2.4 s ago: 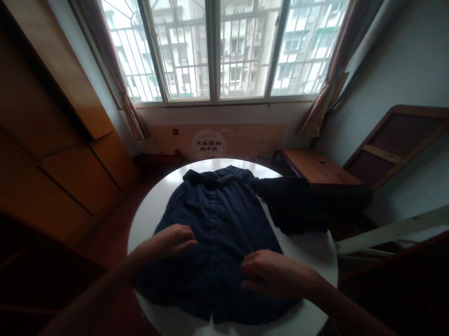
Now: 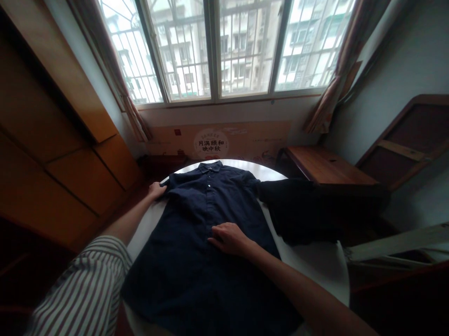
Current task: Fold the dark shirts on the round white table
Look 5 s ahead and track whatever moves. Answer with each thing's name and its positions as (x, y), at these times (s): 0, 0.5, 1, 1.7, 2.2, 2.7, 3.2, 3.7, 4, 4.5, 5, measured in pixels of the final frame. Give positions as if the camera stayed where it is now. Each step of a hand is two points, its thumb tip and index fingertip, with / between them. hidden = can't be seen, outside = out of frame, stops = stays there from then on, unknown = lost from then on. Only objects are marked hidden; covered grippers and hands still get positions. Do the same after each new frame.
navy short-sleeved button-up shirt: (210, 233) (206, 240) (204, 246) (212, 237) (211, 234) (211, 234) (208, 238) (207, 243) (207, 245) (202, 252) (210, 243)
left hand: (167, 187)/(163, 185) (152, 303)/(165, 271) (132, 321)/(139, 320) (205, 192)/(202, 184) (205, 192)/(202, 184) unknown
right hand: (210, 240)/(216, 240) (196, 335)/(197, 291) (204, 321)/(207, 323) (252, 185)/(259, 182) (244, 172)/(244, 166) (272, 165)/(268, 160) (274, 269)/(281, 244) (295, 305)/(289, 295) (303, 326)/(294, 314) (251, 288)/(246, 277) (169, 299)/(164, 271)

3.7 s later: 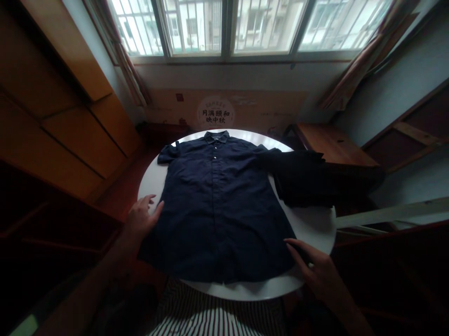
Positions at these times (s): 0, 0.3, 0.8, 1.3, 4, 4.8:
left hand: (163, 203)/(157, 198) (153, 232)/(143, 233) (147, 186)/(146, 185) (166, 153)/(161, 152) (191, 161)/(189, 155) (190, 160)/(188, 155)
right hand: (289, 247)/(284, 241) (294, 260)/(287, 253) (256, 233)/(251, 226) (185, 238)/(178, 219) (257, 153)/(258, 146) (243, 198)/(237, 188)

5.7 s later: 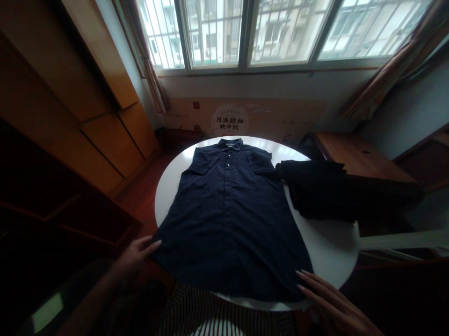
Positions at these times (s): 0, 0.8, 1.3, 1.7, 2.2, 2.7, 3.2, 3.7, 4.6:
navy short-sleeved button-up shirt: (227, 209) (226, 213) (227, 214) (231, 204) (231, 172) (231, 170) (230, 177) (228, 202) (231, 205)
left hand: (162, 241)/(160, 246) (150, 256)/(154, 245) (154, 254)/(164, 250) (142, 200)/(149, 198) (195, 138)/(193, 136) (208, 158)/(208, 155) (186, 195)/(194, 197) (203, 171)/(202, 174) (221, 159)/(222, 158)
right hand: (321, 311)/(301, 288) (332, 296)/(315, 278) (322, 298)/(302, 285) (365, 239)/(344, 228) (274, 139)/(274, 140) unknown

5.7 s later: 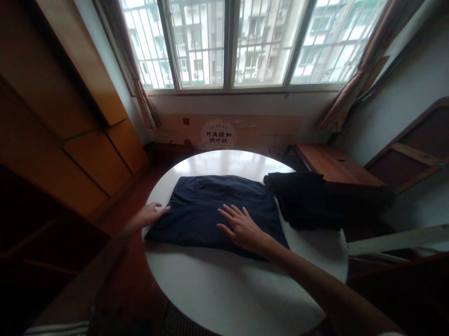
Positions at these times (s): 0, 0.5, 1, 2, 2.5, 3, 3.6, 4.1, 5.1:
navy short-sleeved button-up shirt: (219, 215) (222, 212) (249, 210) (253, 216) (254, 217) (233, 230) (235, 238) (233, 232) (233, 230)
left hand: (170, 207)/(163, 209) (186, 198)/(187, 198) (281, 246)/(275, 207) (237, 240)/(239, 241) (242, 181)/(233, 181) (219, 184)/(215, 184) (231, 191)/(228, 191) (208, 274)/(223, 250) (199, 242)/(219, 248)
right hand: (219, 226)/(219, 210) (224, 219)/(220, 211) (258, 193)/(256, 192) (245, 256)/(243, 226) (239, 254)/(226, 237) (229, 235)/(225, 235) (247, 207)/(250, 200) (252, 298)/(248, 249) (277, 260)/(262, 251)

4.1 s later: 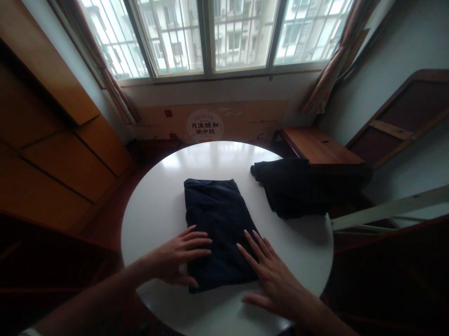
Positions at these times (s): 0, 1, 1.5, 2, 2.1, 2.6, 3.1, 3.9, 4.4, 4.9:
navy short-sleeved button-up shirt: (221, 230) (220, 229) (224, 239) (225, 213) (224, 203) (219, 207) (220, 207) (220, 206) (220, 209) (218, 212)
left hand: (196, 279)/(211, 252) (186, 245)/(206, 250) (203, 253)/(217, 251) (198, 148)/(201, 154) (203, 160)/(203, 165) (200, 176)/(196, 167) (206, 172)/(205, 173) (209, 173)/(206, 173) (221, 167)/(221, 168) (223, 169)/(223, 170)
right hand: (244, 295)/(237, 246) (266, 254)/(250, 248) (272, 252)/(257, 247) (247, 135)/(248, 138) (241, 146)/(243, 146) (220, 231)/(217, 205) (199, 259)/(188, 232) (184, 247)/(176, 234) (240, 197)/(243, 188) (245, 204)/(240, 200)

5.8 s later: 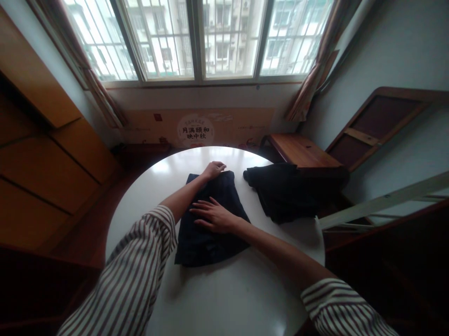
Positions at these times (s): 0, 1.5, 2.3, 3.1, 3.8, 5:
left hand: (225, 168)/(225, 170) (200, 176)/(199, 178) stops
right hand: (198, 222)/(191, 210) (193, 253)/(177, 239) (206, 222)/(197, 208) (183, 244)/(176, 224) (209, 213)/(202, 207) (223, 233)/(217, 216)

